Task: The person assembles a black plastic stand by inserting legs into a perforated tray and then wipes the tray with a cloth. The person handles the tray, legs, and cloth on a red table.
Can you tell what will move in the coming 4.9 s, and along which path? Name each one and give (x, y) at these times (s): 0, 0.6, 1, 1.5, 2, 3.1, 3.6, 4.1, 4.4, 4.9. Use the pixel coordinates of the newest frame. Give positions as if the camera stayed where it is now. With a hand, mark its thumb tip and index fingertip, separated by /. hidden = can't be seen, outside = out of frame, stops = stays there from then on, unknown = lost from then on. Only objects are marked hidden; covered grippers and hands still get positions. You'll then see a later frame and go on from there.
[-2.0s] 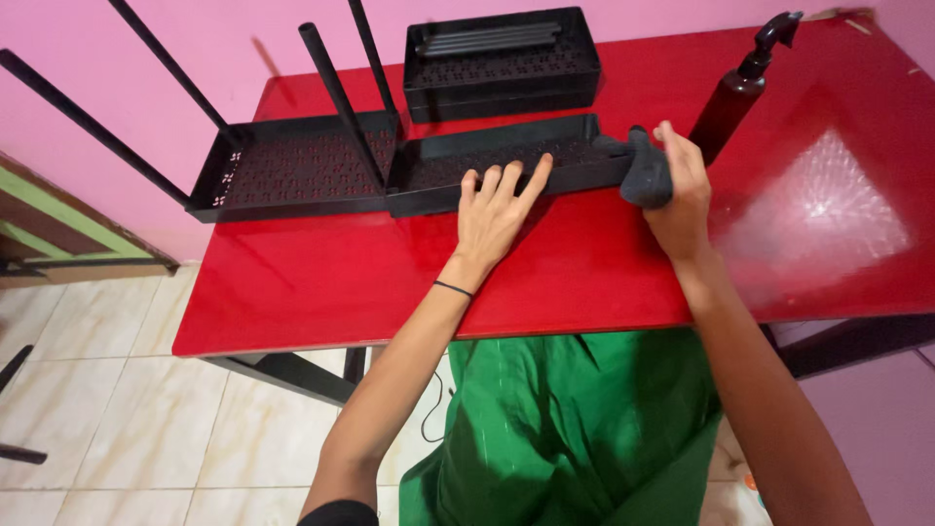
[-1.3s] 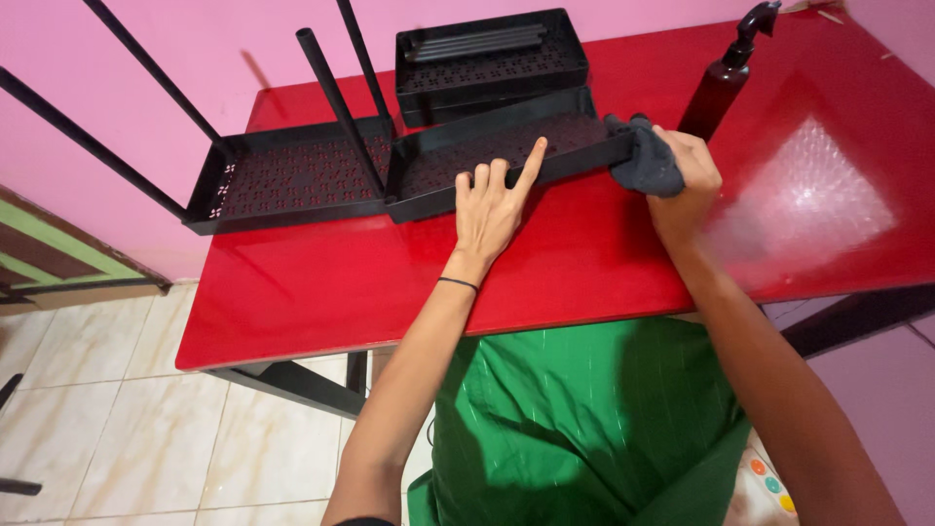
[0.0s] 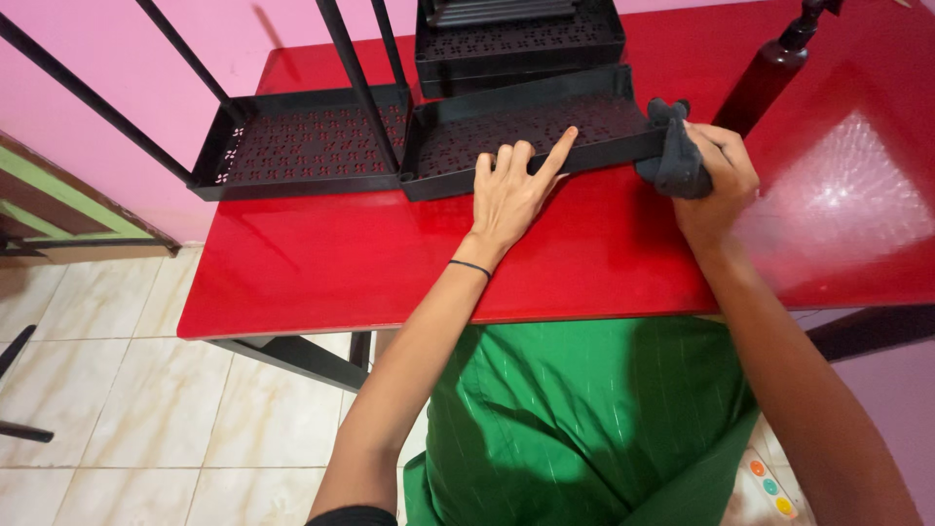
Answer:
dark grey and yellow cloth: (673, 153) (660, 163) (669, 148) (674, 163) (672, 169) (670, 243) (678, 245) (685, 241) (683, 244) (781, 217)
left hand: (561, 171)/(572, 127) (561, 173)/(572, 127) (562, 162)/(574, 117) (563, 168)/(575, 122) (564, 173)/(558, 131) (556, 170)/(551, 130) (560, 171)/(557, 132) stops
right hand: (673, 148)/(683, 126) (661, 166)/(667, 144) (661, 154)/(672, 130) (667, 172)/(680, 145) (665, 170)/(675, 143) (669, 265)/(664, 214) (679, 248)/(688, 205) (711, 229)/(729, 206) (692, 253)/(737, 189) (821, 193)/(824, 176)

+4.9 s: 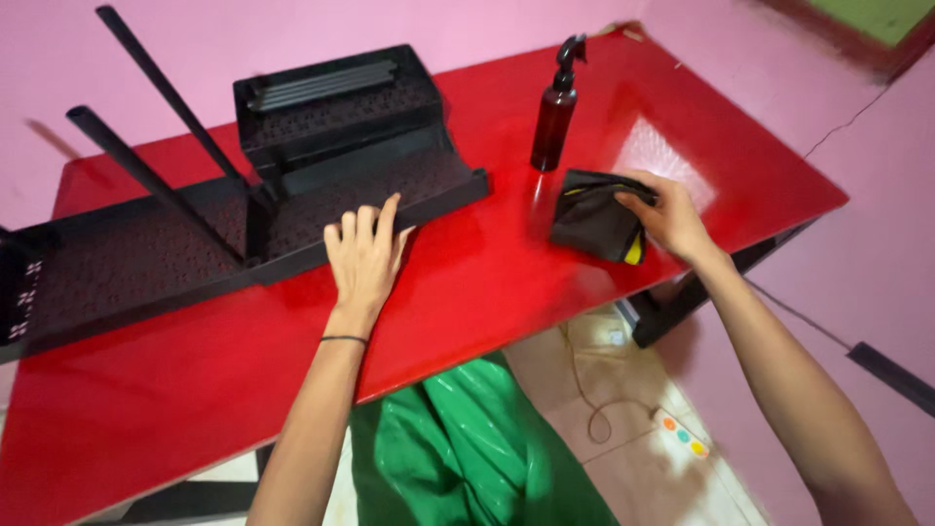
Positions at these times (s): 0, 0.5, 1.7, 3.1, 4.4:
dark grey and yellow cloth: (599, 216) (611, 199) (559, 247) (556, 247) (562, 243)
right hand: (618, 191)/(616, 176) (633, 196)/(645, 171) (628, 211)/(625, 189) (509, 323)/(518, 304) (607, 200)/(616, 185)

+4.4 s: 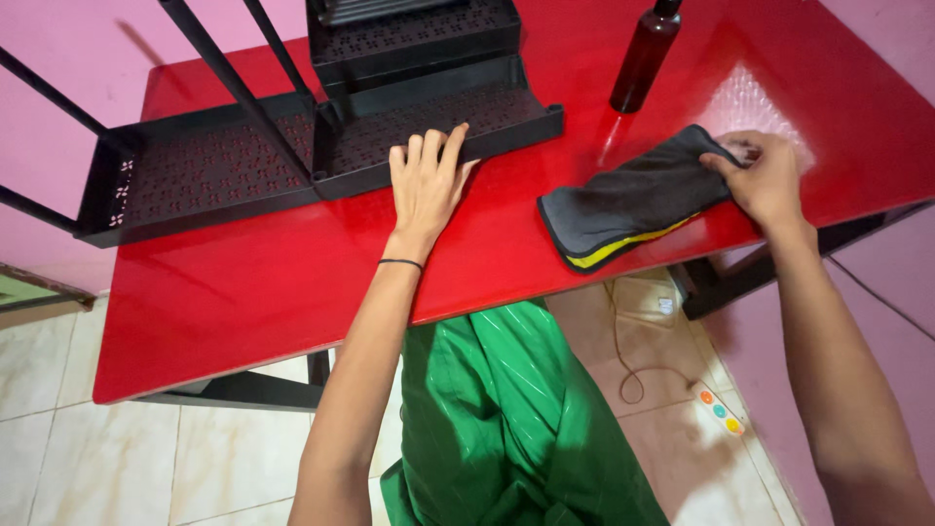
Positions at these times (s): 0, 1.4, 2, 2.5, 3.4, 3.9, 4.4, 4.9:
dark grey and yellow cloth: (638, 200) (633, 198) (636, 198) (639, 192) (698, 177) (699, 168) (664, 168) (685, 177)
right hand: (701, 157)/(714, 141) (604, 277)/(575, 264) (584, 301)/(578, 269) (600, 259)/(579, 244) (740, 192)/(767, 161) (724, 143)/(736, 107) (678, 143)/(679, 120) (726, 149)/(736, 132)

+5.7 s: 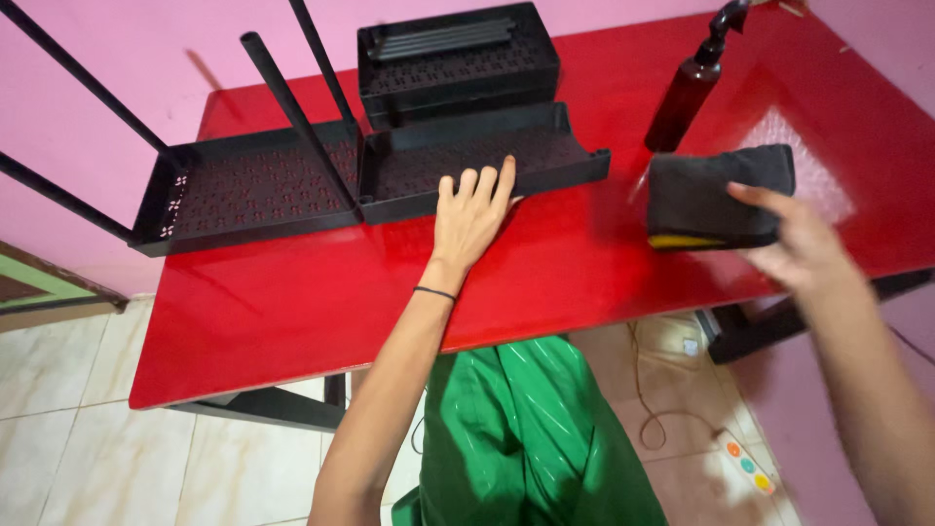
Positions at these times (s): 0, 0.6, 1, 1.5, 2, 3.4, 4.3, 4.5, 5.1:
dark grey and yellow cloth: (716, 197) (613, 150) (616, 161) (603, 185) (582, 202) (596, 185) (586, 203) (588, 199) (587, 196)
left hand: (515, 196)/(507, 157) (512, 198)/(503, 160) (529, 197)/(540, 164) (531, 195)/(540, 158) (531, 195)/(542, 160) (533, 196)/(543, 157) (532, 197)/(535, 155) stops
right hand: (738, 190)/(723, 183) (613, 157)/(617, 149) (609, 161)/(615, 160) (612, 202)/(610, 176) (584, 217)/(581, 190) (597, 203)/(600, 178) (600, 216)/(571, 193) stops

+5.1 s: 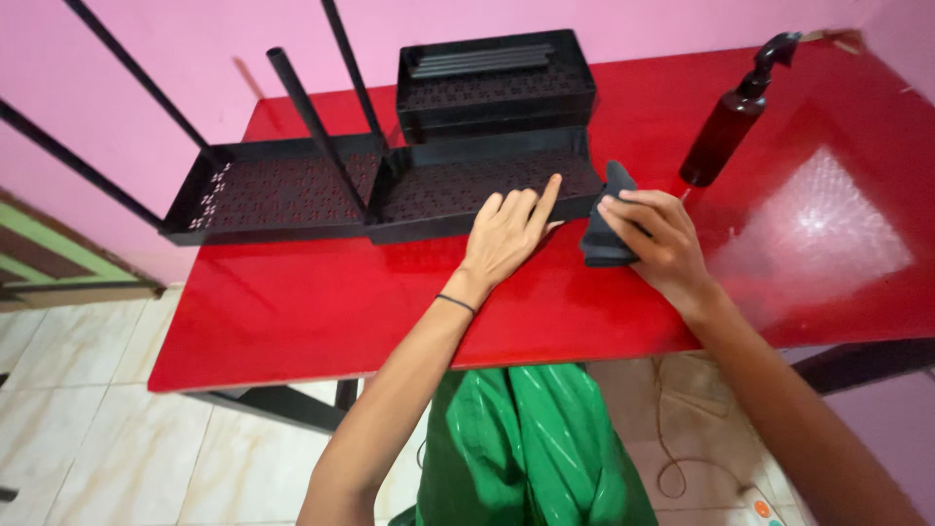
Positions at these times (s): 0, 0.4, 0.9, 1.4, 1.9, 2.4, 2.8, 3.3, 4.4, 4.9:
dark grey and yellow cloth: (609, 221) (598, 235) (603, 222) (591, 229) (606, 218) (614, 215) (608, 218) (598, 229) (616, 213) (623, 205)
left hand: (551, 221)/(553, 174) (552, 223)/(553, 174) (551, 223)/(552, 177) (550, 224)/(553, 184) (541, 220)/(544, 190) (543, 216)/(548, 180) (543, 218)/(548, 179) (546, 221)/(544, 183) (544, 223)/(547, 192) (544, 223)/(548, 192)
right hand: (616, 236)/(599, 213) (598, 238)/(583, 228) (604, 236)/(591, 215) (598, 243)/(574, 224) (609, 231)/(605, 204) (616, 231)/(608, 208) (616, 237)/(603, 213) (610, 246)/(590, 222) (623, 233)/(609, 207) (625, 224)/(617, 200)

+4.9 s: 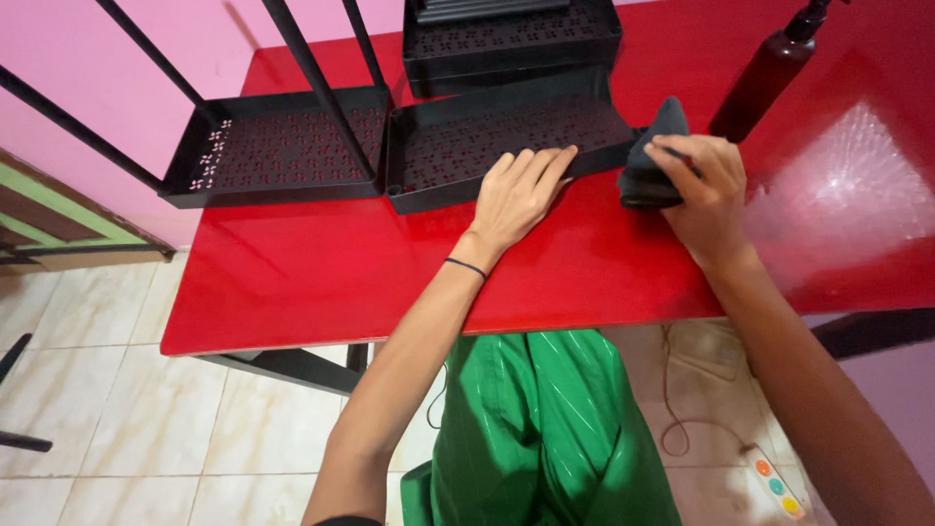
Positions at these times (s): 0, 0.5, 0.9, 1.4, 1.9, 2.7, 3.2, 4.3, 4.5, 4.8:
dark grey and yellow cloth: (653, 159) (631, 172) (636, 167) (613, 189) (614, 187) (638, 159) (613, 192) (621, 186) (622, 176) (627, 176)
right hand: (653, 180)/(647, 154) (637, 189)/(622, 163) (636, 186)/(624, 162) (627, 199)/(601, 178) (626, 201)/(598, 180) (644, 189)/(627, 155) (632, 217)/(599, 185) (634, 210)/(607, 171) (633, 207)/(605, 167) (640, 204)/(612, 164)

